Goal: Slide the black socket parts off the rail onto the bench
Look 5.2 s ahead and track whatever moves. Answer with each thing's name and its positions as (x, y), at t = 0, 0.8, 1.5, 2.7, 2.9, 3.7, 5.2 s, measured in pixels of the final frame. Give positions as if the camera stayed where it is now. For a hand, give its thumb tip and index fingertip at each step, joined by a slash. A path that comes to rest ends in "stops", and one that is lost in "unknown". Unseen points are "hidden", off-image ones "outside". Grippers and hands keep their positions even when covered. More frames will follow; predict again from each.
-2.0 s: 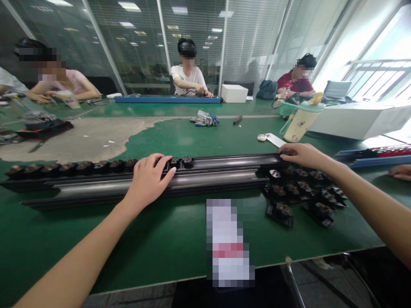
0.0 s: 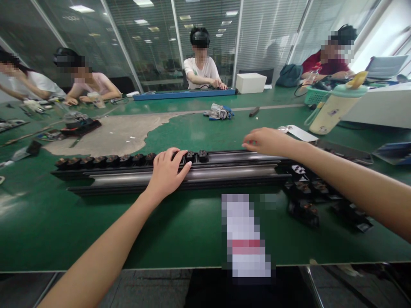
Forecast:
black socket part: (203, 156) (209, 154) (249, 149) (322, 147) (320, 139) hidden hidden
black socket part: (190, 157) (190, 157) (190, 157) (190, 157) (190, 157) (190, 157) (234, 151)
right hand: (245, 146)/(246, 146) (205, 159)/(208, 154) (244, 157)/(243, 151) (323, 144)/(320, 145) (322, 139)/(320, 136) unknown

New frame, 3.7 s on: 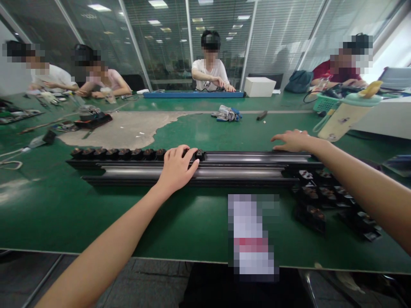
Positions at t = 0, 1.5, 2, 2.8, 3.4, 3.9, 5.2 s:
black socket part: (198, 156) (242, 152) (282, 152) (279, 144) (278, 138) (266, 147) (269, 147)
black socket part: hidden (190, 156) (190, 156) (190, 156) (190, 156) (190, 156) (198, 152)
left hand: (197, 160)/(196, 151) (198, 159)/(194, 147) (197, 158)/(192, 144) (196, 159)/(191, 143) (197, 159)/(192, 146) (190, 158)/(184, 157) (181, 156)/(185, 154)

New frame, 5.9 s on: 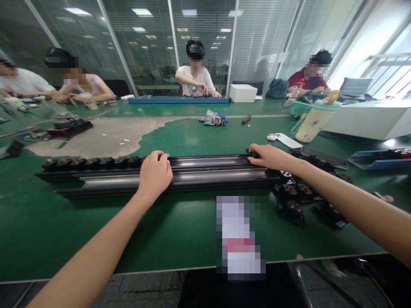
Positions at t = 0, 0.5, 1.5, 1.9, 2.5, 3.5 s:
black socket part: (253, 153) (291, 153) hidden hidden hidden (296, 154)
black socket part: hidden hidden hidden (169, 162) (181, 162) (200, 157)
left hand: (167, 162)/(168, 157) (167, 162)/(168, 158) (168, 161)/(169, 156) (172, 165)/(164, 162) (181, 166)/(181, 156) (177, 164)/(181, 161)
right hand: (249, 159)/(250, 155) (285, 156)/(285, 154) unknown

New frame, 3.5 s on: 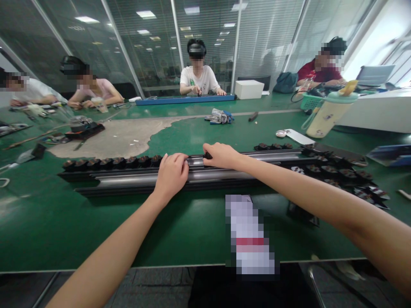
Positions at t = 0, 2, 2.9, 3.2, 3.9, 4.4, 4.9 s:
black socket part: (208, 155) (332, 139) (294, 144) stops
black socket part: (156, 160) (156, 160) hidden hidden (180, 160) (203, 161) (226, 159)
left hand: (186, 162)/(190, 159) (191, 163)/(192, 162) (165, 154)/(165, 153) (166, 156)/(163, 160) (183, 157)/(180, 157) (205, 166)/(203, 157) (223, 175)/(223, 162)
right hand: (203, 161)/(206, 155) (318, 142)/(327, 144) (291, 137)/(295, 136) (288, 140)/(291, 137) (252, 126)/(256, 126) (232, 147)/(231, 146) (225, 160)/(215, 158)

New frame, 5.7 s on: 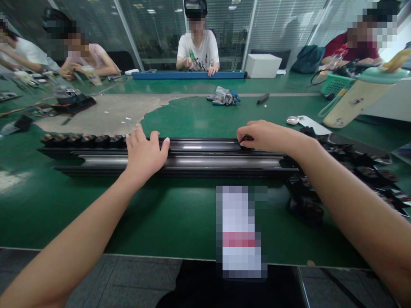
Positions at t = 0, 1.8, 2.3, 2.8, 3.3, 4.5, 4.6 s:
black socket part: (247, 139) hidden (322, 143) hidden hidden hidden hidden
black socket part: hidden hidden hidden (161, 142) (188, 143) (235, 141) (236, 141)
left hand: (166, 140)/(158, 136) (161, 137)/(141, 145) (150, 136)/(137, 145) (169, 138)/(161, 135) (185, 147)/(187, 135) (153, 133)/(132, 131) (151, 134)/(127, 133)

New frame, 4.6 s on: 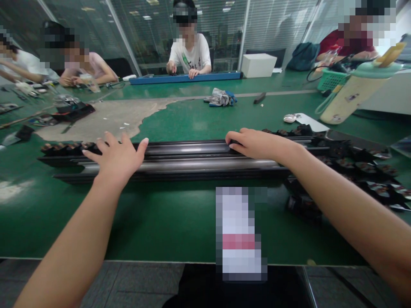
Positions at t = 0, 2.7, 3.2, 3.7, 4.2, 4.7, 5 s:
black socket part: (232, 142) hidden hidden (314, 140) stops
black socket part: hidden (121, 145) (137, 146) (158, 147) (190, 147) (198, 145) (200, 145)
left hand: (148, 139)/(125, 138) (130, 144)/(122, 143) (142, 144)/(133, 138) (158, 138)/(155, 138) (185, 152)/(188, 143) (193, 162)/(200, 146) (193, 162)/(198, 142)

